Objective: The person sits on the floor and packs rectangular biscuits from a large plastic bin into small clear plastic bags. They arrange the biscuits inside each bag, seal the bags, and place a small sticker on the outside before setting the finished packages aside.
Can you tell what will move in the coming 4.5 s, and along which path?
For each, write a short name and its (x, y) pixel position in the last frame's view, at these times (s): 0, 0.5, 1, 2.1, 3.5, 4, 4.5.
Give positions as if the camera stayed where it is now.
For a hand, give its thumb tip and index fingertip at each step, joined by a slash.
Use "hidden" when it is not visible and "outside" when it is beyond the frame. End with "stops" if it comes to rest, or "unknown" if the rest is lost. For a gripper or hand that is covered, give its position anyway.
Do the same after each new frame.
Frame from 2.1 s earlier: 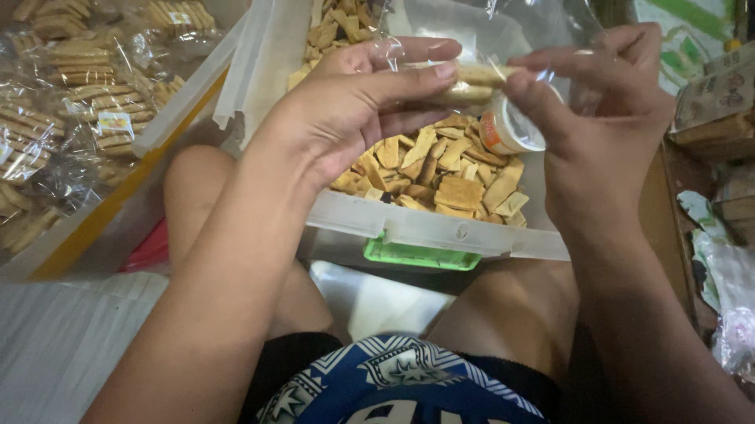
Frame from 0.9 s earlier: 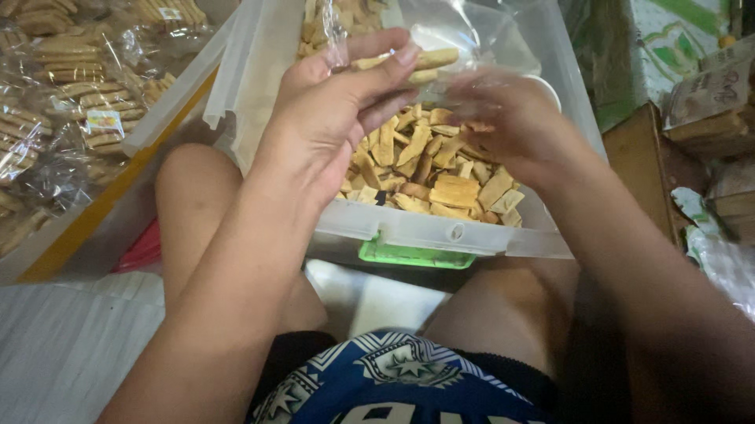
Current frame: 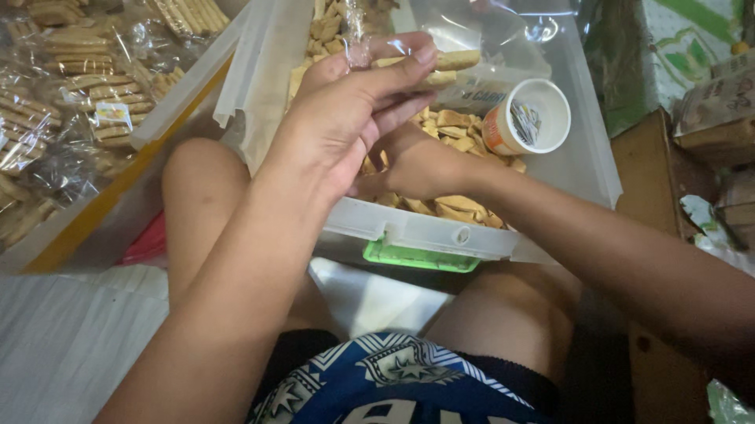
clear plastic bag of biscuits: (431, 53) (433, 49) (425, 45) (422, 42) (515, 90) (522, 92) (528, 61)
dark brown biscuit: hidden (452, 141) (495, 100) (502, 81) (548, 55) (523, 41) (623, 0)
left hand: (420, 61)/(423, 49) (419, 49)/(424, 40) (413, 48)/(417, 37) (410, 40)/(412, 27) (473, 108)/(477, 91) (491, 120)/(489, 84) (491, 61)/(488, 6)
right hand: (357, 192)/(357, 157) (467, 121)/(458, 96) (513, 109)/(513, 102) (529, 83)/(523, 59) (595, 91)/(612, 67) (565, 69)/(583, 36) (635, 45)/(673, 17)

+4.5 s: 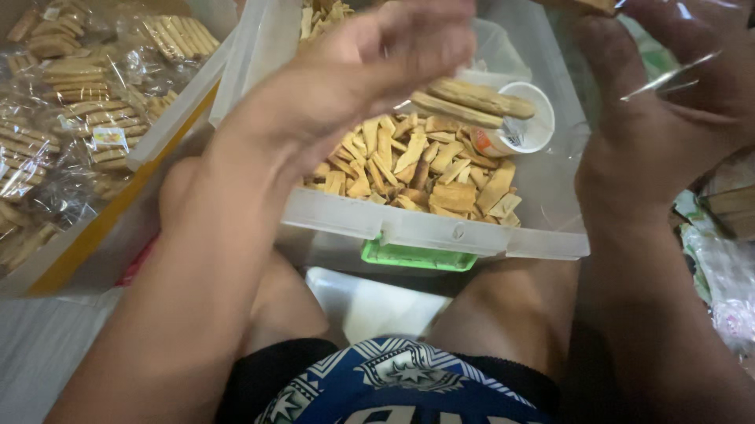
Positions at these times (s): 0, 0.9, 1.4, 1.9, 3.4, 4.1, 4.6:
clear plastic bag of biscuits: (495, 65) (496, 76) (441, 66) (399, 64) (453, 140) (466, 144) (468, 147)
dark brown biscuit: (578, 5) (561, 12) hidden hidden (466, 88) (478, 95) (479, 98)
golden biscuit with browned tip: hidden hidden hidden hidden (590, 137) (571, 144) (519, 141)
left hand: (457, 65)/(455, 15) (519, 12)/(523, 19) outside outside (447, 86)/(453, 95) (458, 90)/(465, 100) (463, 92)/(467, 104)
right hand: (593, 45)/(625, 18) (562, 54)/(592, 26) (577, 35)/(598, 1) (350, 190)/(323, 177) (621, 149)/(598, 145) (603, 154)/(588, 140) (550, 163)/(539, 132)

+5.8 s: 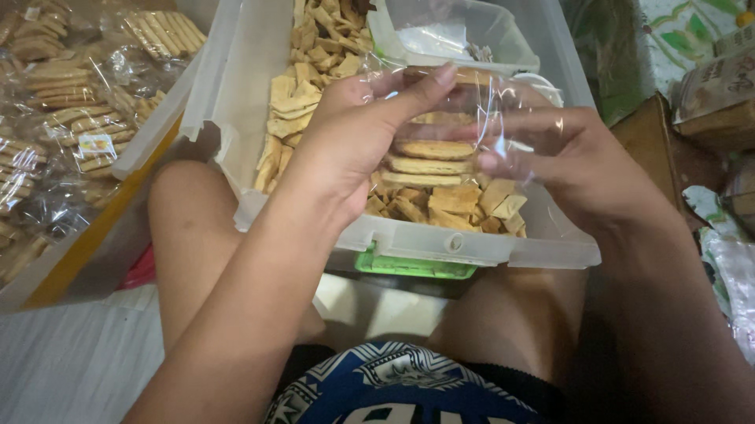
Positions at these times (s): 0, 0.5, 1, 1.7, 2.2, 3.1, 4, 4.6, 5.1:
clear plastic bag of biscuits: (446, 132) (446, 133) (446, 129) (426, 97) (415, 87) (418, 92) (412, 101) (422, 110) (390, 78)
dark brown biscuit: (458, 77) (465, 81) (462, 76) (429, 35) (414, 23) (412, 32) (407, 40) (421, 52) (374, 12)
golden biscuit with browned tip: (434, 150) (445, 146) (434, 153) (421, 124) (411, 115) (413, 120) (409, 125) (415, 136) (394, 100)
left hand: (444, 76)/(453, 77) (451, 82)/(460, 85) (447, 79)/(453, 81) (412, 46)/(419, 45) (401, 24)/(408, 33) (398, 33)/(405, 41) (393, 39)/(404, 54) (403, 56)/(416, 64) (362, 9)/(368, 23)
right hand: (492, 159)/(476, 134) (493, 134)/(476, 140) (481, 166)/(469, 142) (411, 173)/(401, 158) (377, 195)/(360, 173) (414, 163)/(399, 123) (359, 172)/(353, 158) (367, 191)/(353, 182) (438, 137)/(435, 136)

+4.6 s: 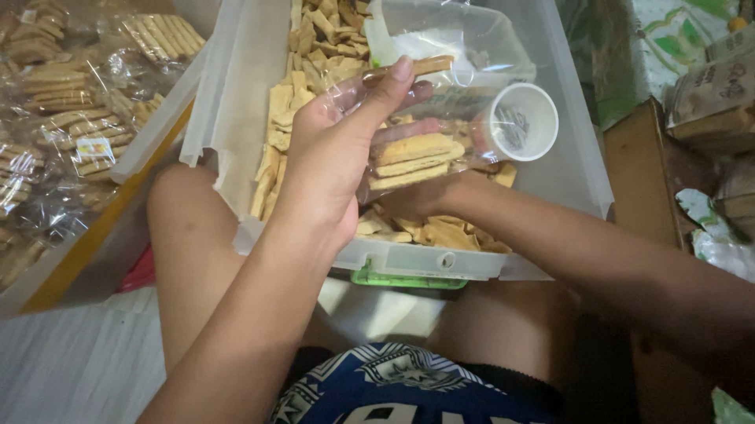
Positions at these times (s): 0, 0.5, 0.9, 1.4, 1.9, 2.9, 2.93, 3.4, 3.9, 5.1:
clear plastic bag of biscuits: (419, 124) (387, 92) (394, 95) (416, 119) (434, 138) (437, 136) (438, 136) (442, 143) (445, 147) (441, 140)
dark brown biscuit: (418, 67) (372, 28) (377, 31) (404, 56) (441, 80) (442, 77) (443, 78) (449, 87) (455, 92) (446, 83)
golden biscuit with browned tip: (413, 148) (392, 114) (395, 118) (409, 141) (427, 163) (427, 163) (428, 164) (433, 170) (434, 174) (427, 164)
long tapered pale biscuit: hidden hidden (442, 225) (573, 117) (542, 108) (587, 150) (585, 150) (610, 135) (560, 150) (564, 163)
left hand: (400, 72)/(413, 77) (359, 28)/(365, 37) (365, 33)/(371, 46) (389, 59)/(399, 67) (420, 87)/(435, 91) (424, 72)/(446, 78) (425, 78)/(446, 84) (429, 90)/(443, 96) (434, 91)/(450, 93) (426, 85)/(448, 92)
right hand: (366, 198)/(352, 189) (436, 145)/(433, 143) (448, 236)/(440, 219) (585, 114)/(576, 109) (575, 121)/(590, 83) (648, 136)/(642, 130) (647, 137)/(640, 130) (671, 136)/(670, 133) (609, 150)/(601, 139) (628, 162)/(572, 143)

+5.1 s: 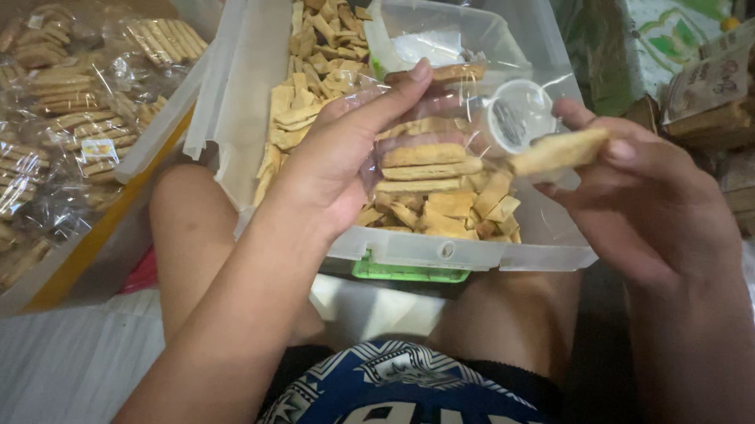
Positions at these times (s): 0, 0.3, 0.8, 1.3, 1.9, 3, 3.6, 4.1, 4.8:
clear plastic bag of biscuits: (436, 130) (438, 133) (443, 148) (442, 147) (397, 101) (409, 117) (424, 126) (429, 137) (436, 140)
dark brown biscuit: (441, 73) (443, 74) (454, 94) (457, 98) (388, 43) (404, 61) (423, 70) (435, 85) (450, 93)
golden biscuit with browned tip: (423, 154) (427, 158) (432, 172) (431, 172) (393, 125) (403, 143) (416, 152) (421, 161) (425, 165)
long tapered pale biscuit: (559, 152) (587, 132) (488, 139) (434, 151) (390, 106) (402, 120) (415, 130) (415, 142) (419, 147)
flat rectangular golden biscuit: hidden hidden hidden hidden hidden (547, 110) (562, 106) (494, 120) (443, 127)
left hand: (420, 74)/(444, 83) (419, 73)/(448, 84) (430, 93)/(448, 102) (439, 97)/(452, 108) (375, 49)/(384, 60) (388, 60)/(405, 72) (404, 73)/(423, 78) (419, 85)/(439, 99) (435, 92)/(449, 96)
right hand: (622, 149)/(567, 132) (632, 135)/(613, 122) (530, 168)/(535, 144) (489, 175)/(485, 148) (458, 251)/(409, 238) (562, 134)/(555, 119) (589, 112)/(594, 87) (523, 148)/(540, 124) (481, 151)/(480, 119)

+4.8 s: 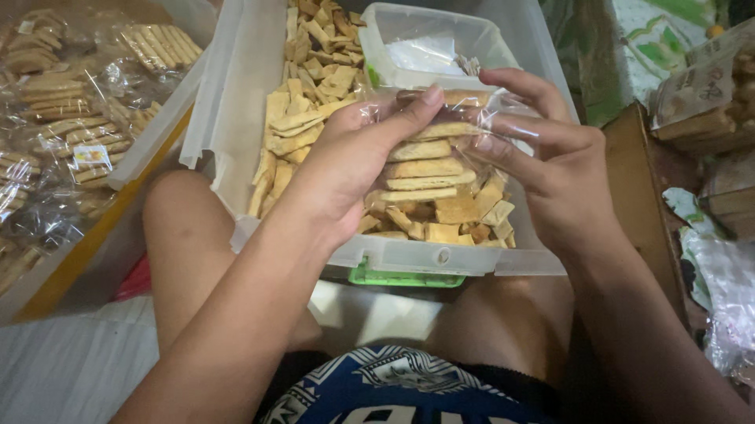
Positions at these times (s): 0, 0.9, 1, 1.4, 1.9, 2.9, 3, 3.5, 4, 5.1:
clear plastic bag of biscuits: (434, 144) (435, 145) (434, 146) (434, 143) (434, 143) (396, 103) (397, 103) (399, 116) (396, 108) (418, 114)
dark brown biscuit: (448, 98) (452, 100) (452, 100) (456, 101) (460, 101) (393, 50) (393, 51) (392, 64) (390, 57) (415, 59)
golden biscuit with browned tip: (423, 168) (426, 172) (423, 172) (427, 171) (423, 169) (391, 130) (391, 130) (393, 140) (393, 135) (411, 139)
long tapered pale biscuit: (418, 151) (421, 156) (421, 153) (425, 151) (425, 153) (388, 113) (388, 114) (389, 125) (388, 119) (406, 122)
flat rectangular golden biscuit: (441, 131) (433, 137) (432, 132) (432, 132) (435, 133) (390, 95) (390, 95) (391, 104) (389, 99) (409, 101)
short pale biscuit piece: (442, 233) (442, 233) (442, 233) (442, 233) (442, 233) (446, 230) (452, 228) (458, 239) (446, 229) (446, 229)
left hand: (434, 97)/(447, 100) (436, 95)/(452, 104) (435, 97)/(448, 100) (448, 95)/(458, 105) (447, 97)/(457, 106) (376, 51)/(389, 65) (378, 50)/(392, 68) (374, 61)/(388, 69) (369, 62)/(391, 74) (398, 56)/(421, 69)
right hand: (479, 155)/(477, 123) (464, 167)/(470, 139) (464, 172)/(466, 141) (468, 167)/(468, 154) (469, 176)/(468, 162) (457, 248)/(446, 220) (461, 245)/(452, 225) (465, 251)/(459, 237) (391, 200)/(393, 191) (563, 108)/(561, 90)

